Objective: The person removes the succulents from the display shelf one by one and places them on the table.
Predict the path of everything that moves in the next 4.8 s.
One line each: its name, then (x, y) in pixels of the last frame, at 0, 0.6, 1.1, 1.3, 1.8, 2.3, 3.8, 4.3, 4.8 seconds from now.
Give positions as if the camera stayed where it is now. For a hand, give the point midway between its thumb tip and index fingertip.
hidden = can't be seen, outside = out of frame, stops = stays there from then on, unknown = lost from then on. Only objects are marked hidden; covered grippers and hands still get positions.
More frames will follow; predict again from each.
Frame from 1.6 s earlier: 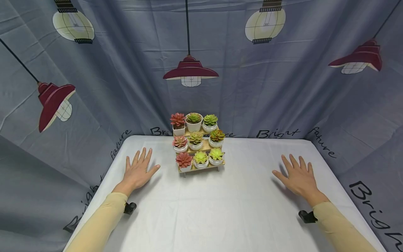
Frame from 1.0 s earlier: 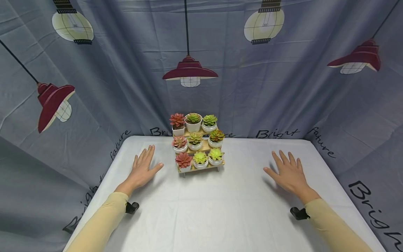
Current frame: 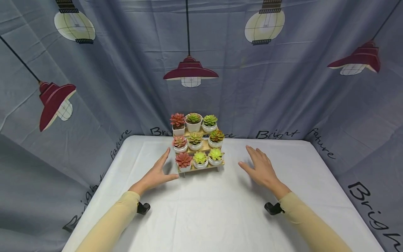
right hand: (247, 155) (234, 154) (226, 156) (225, 156) (223, 158) (222, 158) stops

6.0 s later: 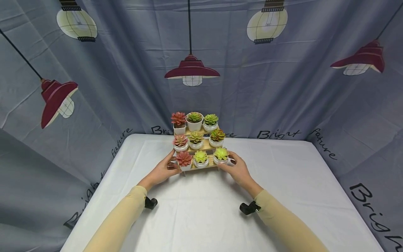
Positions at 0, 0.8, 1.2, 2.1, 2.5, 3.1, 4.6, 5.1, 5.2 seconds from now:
light green succulent in round white pot: (221, 155) (246, 151) (255, 151) (267, 150) (265, 149) (260, 149) (248, 151) stops
right hand: (225, 157) (251, 153) (262, 153) (273, 152) (272, 150) (266, 150) (254, 153) stops

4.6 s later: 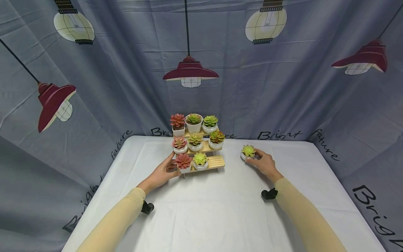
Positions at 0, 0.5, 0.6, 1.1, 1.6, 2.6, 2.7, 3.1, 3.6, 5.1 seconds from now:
right hand: (254, 155) (254, 154) (254, 154) (255, 155) (267, 150) (233, 161) (230, 162) (219, 165) (213, 164) (205, 163)

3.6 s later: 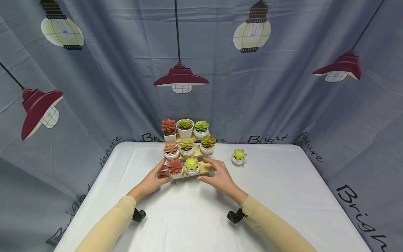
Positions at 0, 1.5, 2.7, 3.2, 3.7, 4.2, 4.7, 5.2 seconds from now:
light green succulent in round white pot: (192, 166) (192, 166) (192, 165) (192, 165) (200, 165) (215, 163) (239, 157) (254, 155)
right hand: (204, 168) (197, 167) (197, 167) (197, 167) (206, 168) (220, 166) (245, 160) (261, 158)

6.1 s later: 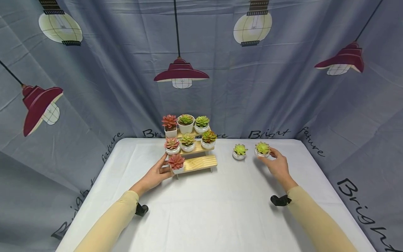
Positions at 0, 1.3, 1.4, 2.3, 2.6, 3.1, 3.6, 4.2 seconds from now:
right hand: (269, 152) (268, 154) (268, 154) (267, 155) (268, 155) (268, 156) (269, 155) (276, 148)

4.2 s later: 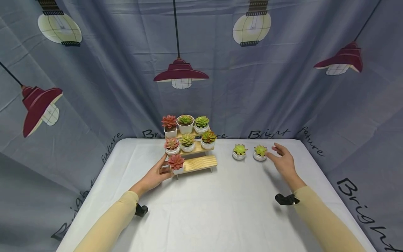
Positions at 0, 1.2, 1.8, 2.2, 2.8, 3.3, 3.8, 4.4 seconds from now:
right hand: (276, 148) (216, 157) (196, 167) (190, 167) (185, 166) stops

